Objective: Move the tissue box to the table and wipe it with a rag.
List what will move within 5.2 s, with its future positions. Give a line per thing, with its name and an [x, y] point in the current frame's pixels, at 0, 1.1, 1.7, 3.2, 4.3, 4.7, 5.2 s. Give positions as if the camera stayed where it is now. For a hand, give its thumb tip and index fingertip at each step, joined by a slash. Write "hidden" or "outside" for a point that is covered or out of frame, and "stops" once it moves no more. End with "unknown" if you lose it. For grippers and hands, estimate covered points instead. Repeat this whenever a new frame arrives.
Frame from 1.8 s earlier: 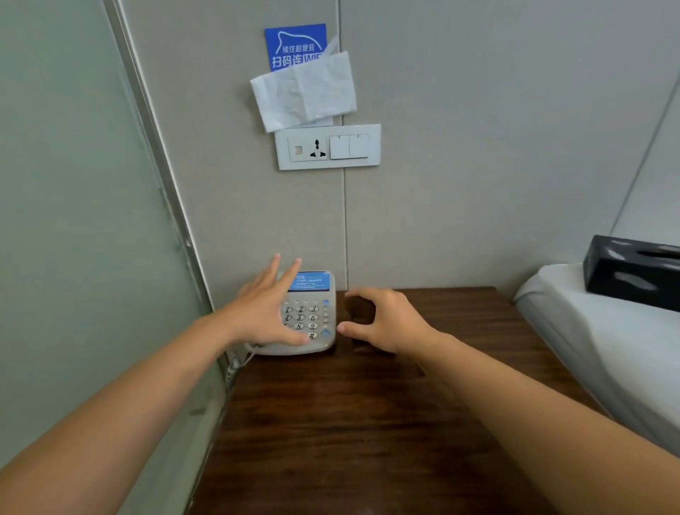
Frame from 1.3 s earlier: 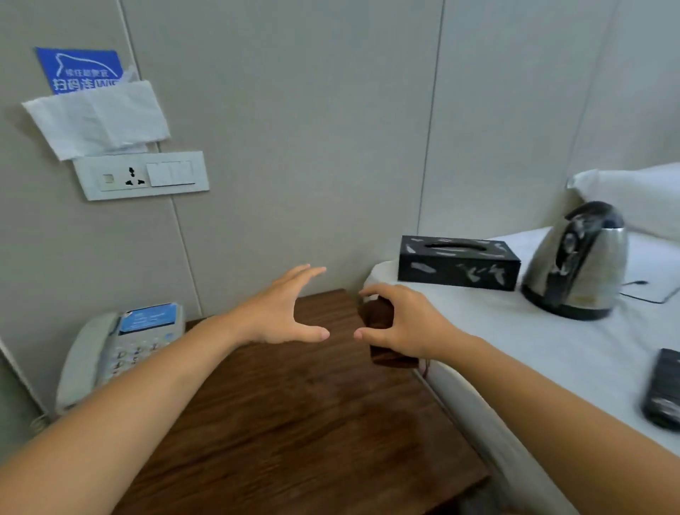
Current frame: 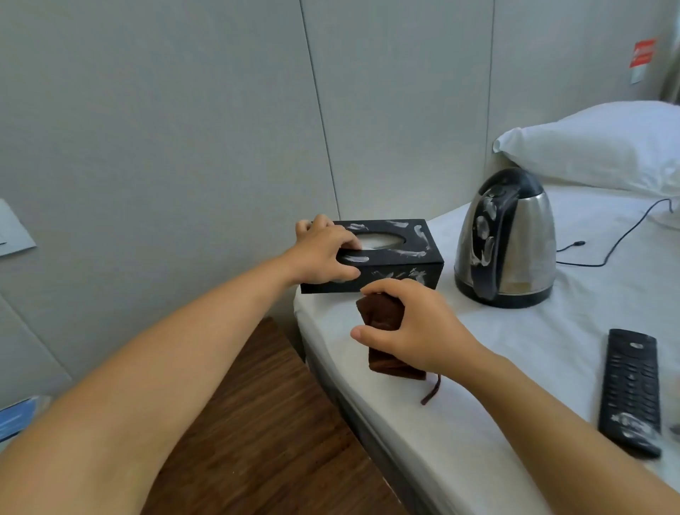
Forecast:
black tissue box: [372, 255] outside outside outside outside outside outside
brown rag: [389, 333] outside outside [186, 510] [181, 493] [183, 461] outside
left hand: [359, 267]/[360, 250] outside outside outside outside outside outside
right hand: [351, 331]/[360, 289] outside/[123, 499] outside outside/[150, 496] [153, 512]/[146, 491] [157, 479]/[155, 455] outside

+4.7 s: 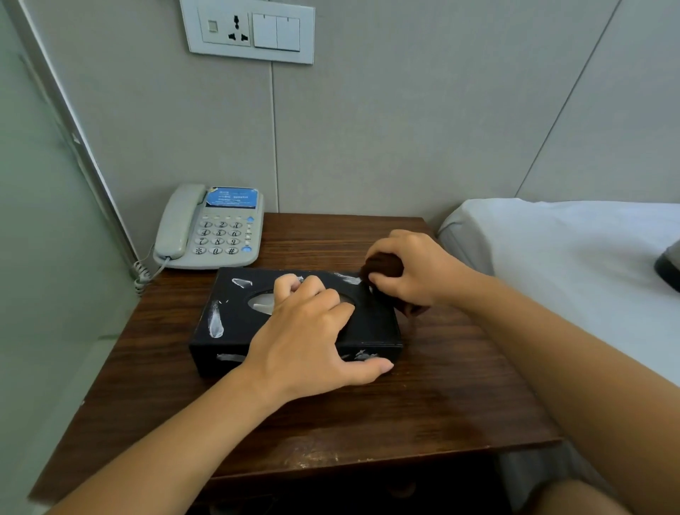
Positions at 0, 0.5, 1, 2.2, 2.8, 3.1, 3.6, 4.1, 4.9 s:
black tissue box: [296, 319] [309, 327] [335, 310] [356, 314] [349, 316] [340, 320] [343, 319] [339, 316] [324, 305]
brown rag: [389, 278] [430, 336] [411, 315] [423, 343] [400, 309] [403, 300] [393, 285] [379, 319] [435, 308]
left hand: [396, 361]/[345, 331] [444, 378]/[364, 359] [391, 365]/[351, 343] [421, 390]/[361, 364] [404, 382]/[349, 351] [382, 393]/[340, 349] [381, 393]/[348, 337] [381, 394]/[355, 336] [357, 329]/[334, 302]
right hand: [371, 280]/[367, 265] [405, 343]/[397, 331] [392, 325]/[380, 308] [399, 347]/[385, 328] [378, 305]/[377, 289] [377, 302]/[376, 290] [372, 286]/[374, 278] [357, 325]/[359, 314] [410, 305]/[410, 285]

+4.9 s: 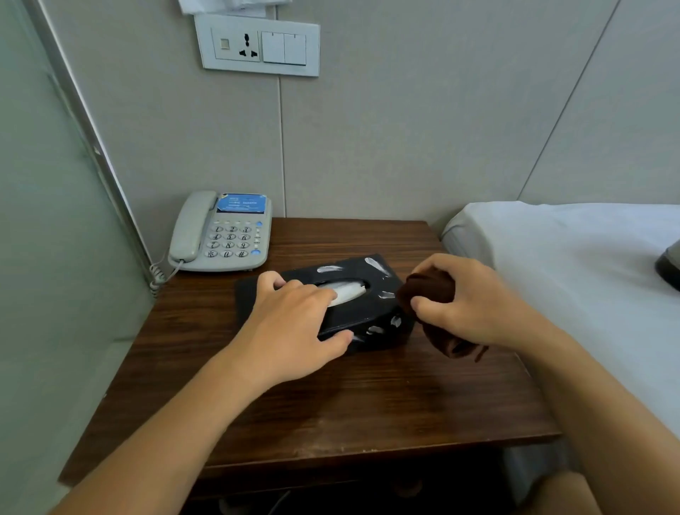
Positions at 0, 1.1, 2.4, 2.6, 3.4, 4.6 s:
black tissue box: [329, 303] [327, 306] [298, 327] stops
brown rag: [436, 306] [397, 294] [401, 318] [400, 319] [403, 310] [405, 316]
left hand: [361, 326]/[339, 301] [367, 322]/[344, 313] [416, 367]/[357, 338] [416, 360]/[361, 347] [408, 371]/[361, 351] [409, 373]/[360, 351]
right hand: [412, 303]/[412, 284] [377, 295]/[374, 282] [380, 324]/[376, 295] [388, 313]/[373, 294] [381, 307]/[369, 292] [379, 310]/[368, 295]

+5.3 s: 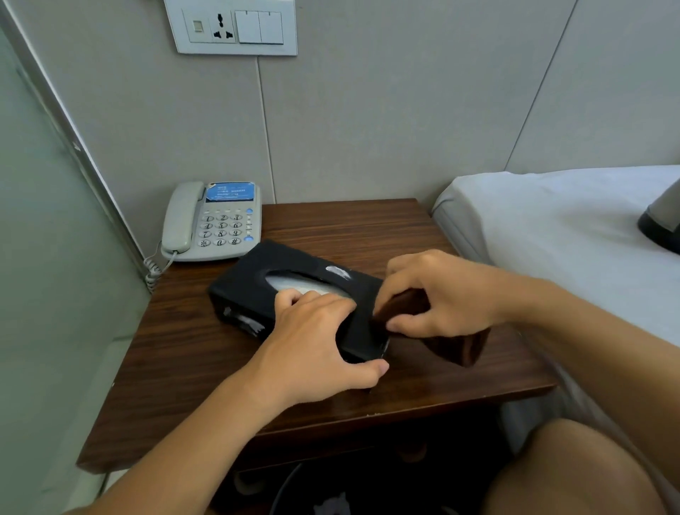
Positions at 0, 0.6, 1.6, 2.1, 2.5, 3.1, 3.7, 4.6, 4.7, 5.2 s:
black tissue box: [301, 297] [313, 281] [320, 291] [318, 288] [320, 289] [320, 291] [326, 288] [283, 293] [281, 294] [281, 298]
brown rag: [425, 322] [381, 301] [358, 253] [373, 278] [362, 254] [359, 253] [405, 281] [306, 261] [304, 262] [300, 262]
left hand: [392, 359]/[357, 326] [395, 331]/[336, 318] [391, 336]/[336, 312] [386, 330]/[333, 310] [387, 331]/[334, 310] [381, 329]/[333, 303] [328, 309]/[309, 301] [327, 332]/[271, 257] [323, 329]/[271, 259] [324, 323]/[271, 272]
right hand: [388, 324]/[376, 316] [361, 310]/[348, 283] [334, 250]/[331, 243] [344, 285]/[345, 277] [335, 248]/[339, 243] [326, 251]/[331, 246] [368, 262]/[370, 252] [285, 273]/[279, 248] [283, 272]/[278, 251] [291, 281]/[278, 264]

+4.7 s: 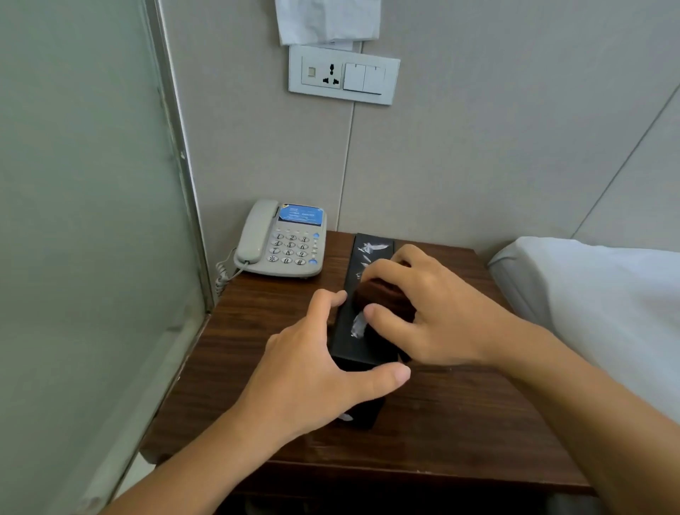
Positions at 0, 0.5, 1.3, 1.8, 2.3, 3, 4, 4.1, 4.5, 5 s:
black tissue box: [364, 329] [363, 333] [363, 343] [365, 335] [360, 350] [365, 339] [362, 327] [360, 327] [354, 322] [349, 328]
brown rag: [387, 302] [383, 300] [376, 334] [380, 294] [377, 332] [396, 308] [452, 283] [425, 271] [402, 268] [397, 289]
left hand: [406, 375]/[355, 292] [406, 369]/[354, 304] [406, 373]/[356, 318] [409, 370]/[355, 304] [406, 374]/[353, 320] [403, 371]/[350, 306] [411, 332]/[363, 262] [411, 336]/[369, 260] [391, 338]/[374, 261] [394, 337]/[376, 257]
right hand: [367, 308]/[361, 285] [370, 317]/[360, 298] [362, 352]/[345, 339] [364, 301]/[354, 289] [355, 342]/[337, 331] [360, 307]/[351, 293] [417, 265]/[418, 245] [394, 262]/[391, 238] [384, 286]/[378, 248] [376, 293]/[359, 281]

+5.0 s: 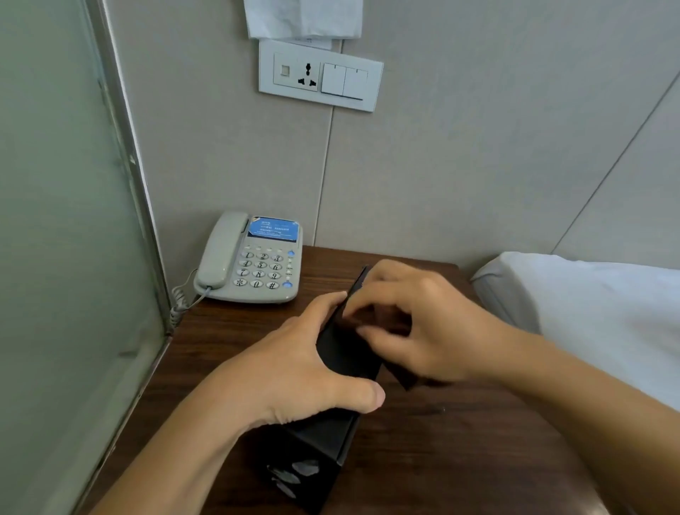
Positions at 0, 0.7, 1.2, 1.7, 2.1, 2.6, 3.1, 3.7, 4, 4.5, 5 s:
black tissue box: [331, 382] [327, 390] [334, 379] [337, 380] [337, 378] [339, 370] [369, 374] [422, 358] [420, 360] [385, 341] [484, 322]
brown rag: [388, 329] [378, 333] [412, 296] [402, 294] [409, 291] [412, 291] [467, 303] [544, 354] [517, 356] [537, 356] [572, 354]
left hand: [389, 397]/[362, 289] [382, 399]/[359, 307] [391, 400]/[357, 298] [389, 400]/[360, 297] [387, 399]/[359, 299] [386, 395]/[364, 300] [396, 419]/[385, 284] [389, 424]/[437, 290] [403, 413]/[445, 308] [480, 363]/[489, 285] [466, 393]/[504, 285]
right hand: [364, 335]/[343, 321] [346, 330]/[335, 316] [375, 271]/[369, 261] [361, 277]/[355, 265] [372, 269]/[371, 261] [373, 259]/[376, 252] [443, 262]/[438, 261] [535, 303]/[534, 298] [510, 310]/[508, 307] [523, 312]/[526, 303] [546, 322]/[568, 288]

